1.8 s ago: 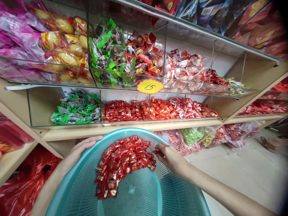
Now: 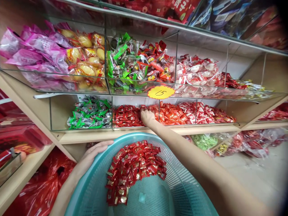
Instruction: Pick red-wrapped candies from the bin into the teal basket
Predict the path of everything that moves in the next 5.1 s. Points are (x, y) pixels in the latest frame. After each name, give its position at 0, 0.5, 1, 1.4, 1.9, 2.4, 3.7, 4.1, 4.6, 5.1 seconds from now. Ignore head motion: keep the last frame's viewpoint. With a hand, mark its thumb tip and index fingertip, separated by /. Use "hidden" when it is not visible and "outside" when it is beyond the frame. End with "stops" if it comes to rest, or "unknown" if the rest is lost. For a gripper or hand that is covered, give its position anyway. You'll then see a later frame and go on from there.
red-wrapped candy: hidden hidden (142, 116) (172, 155) (167, 160) hidden hidden hidden hidden hidden
red-wrapped candy: hidden hidden hidden hidden hidden hidden hidden hidden (172, 155) (163, 155)
right hand: (142, 116)/(142, 112) (141, 115)/(141, 111) (146, 119)/(144, 115) (174, 161)/(172, 152) (167, 160)/(168, 162) (164, 157)/(163, 158) (139, 121)/(142, 115) (142, 119)/(143, 115) (176, 156)/(176, 160) (167, 156)/(168, 159)

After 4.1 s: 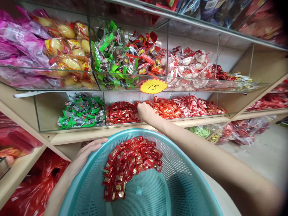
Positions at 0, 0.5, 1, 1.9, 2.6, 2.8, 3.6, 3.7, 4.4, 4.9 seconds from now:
red-wrapped candy: hidden (167, 149) (158, 149) hidden hidden hidden hidden hidden hidden hidden
red-wrapped candy: hidden hidden hidden hidden hidden (137, 105) (161, 138) (161, 144) (158, 147) hidden
right hand: (137, 115)/(138, 111) (170, 149)/(171, 152) (162, 149)/(163, 152) (157, 143)/(162, 147) (134, 112)/(136, 110) (135, 109)/(136, 107) (162, 143)/(164, 139) (163, 146)/(164, 144) (159, 147)/(161, 147) (157, 147)/(158, 146)

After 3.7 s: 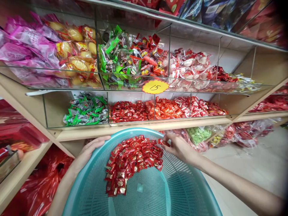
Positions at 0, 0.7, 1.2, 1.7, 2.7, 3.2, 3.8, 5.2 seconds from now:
teal plastic basket: (141, 180) (140, 180) (140, 181) (139, 180) (139, 178) (137, 183) (138, 187) (136, 180)
red-wrapped candy: hidden hidden hidden hidden hidden (117, 156) (131, 187) (130, 182)
right hand: (164, 145)/(165, 143) (160, 146)/(161, 146) (158, 146)/(159, 145) (139, 117)/(139, 117) (133, 115)/(130, 112) (128, 155)/(118, 154) (138, 183)/(136, 184) (130, 115)/(130, 113)

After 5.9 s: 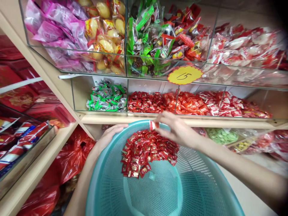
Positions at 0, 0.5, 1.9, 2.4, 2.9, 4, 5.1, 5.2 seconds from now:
red-wrapped candy: (153, 125) (154, 167) (156, 165) (156, 165) (156, 165) (156, 165) hidden hidden
red-wrapped candy: hidden hidden hidden (166, 141) (163, 164) hidden hidden hidden
right hand: (157, 129)/(153, 125) (159, 166)/(159, 167) (152, 105)/(155, 103) (168, 146)/(164, 142) (170, 163)/(164, 164) (157, 106)/(157, 103) (159, 171)/(153, 171) (157, 173)/(152, 174)

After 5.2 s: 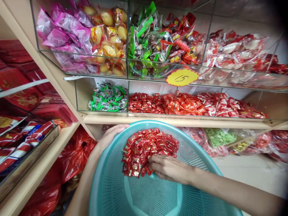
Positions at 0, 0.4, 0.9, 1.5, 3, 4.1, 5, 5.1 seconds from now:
right hand: (156, 171)/(152, 173) (149, 173)/(148, 174) (147, 171)/(148, 173) (142, 136)/(144, 135) (164, 164)/(157, 161) (156, 164)/(158, 165) (145, 110)/(149, 111) (145, 111)/(149, 111)

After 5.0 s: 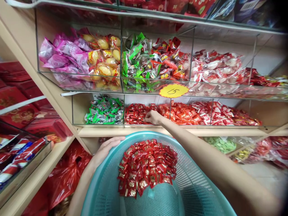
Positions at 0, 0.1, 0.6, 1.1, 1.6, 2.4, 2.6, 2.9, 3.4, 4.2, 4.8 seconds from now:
red-wrapped candy: hidden hidden (148, 115) (167, 168) (163, 176) hidden hidden hidden hidden hidden hidden
right hand: (143, 121)/(146, 122) (142, 122)/(146, 122) (145, 118)/(145, 116) (170, 172)/(165, 168) (167, 179)/(165, 178) (140, 119)/(143, 121) (138, 121)/(139, 123) (144, 115)/(145, 118) (144, 123)/(140, 121) (157, 177)/(151, 173) (155, 178)/(153, 176)

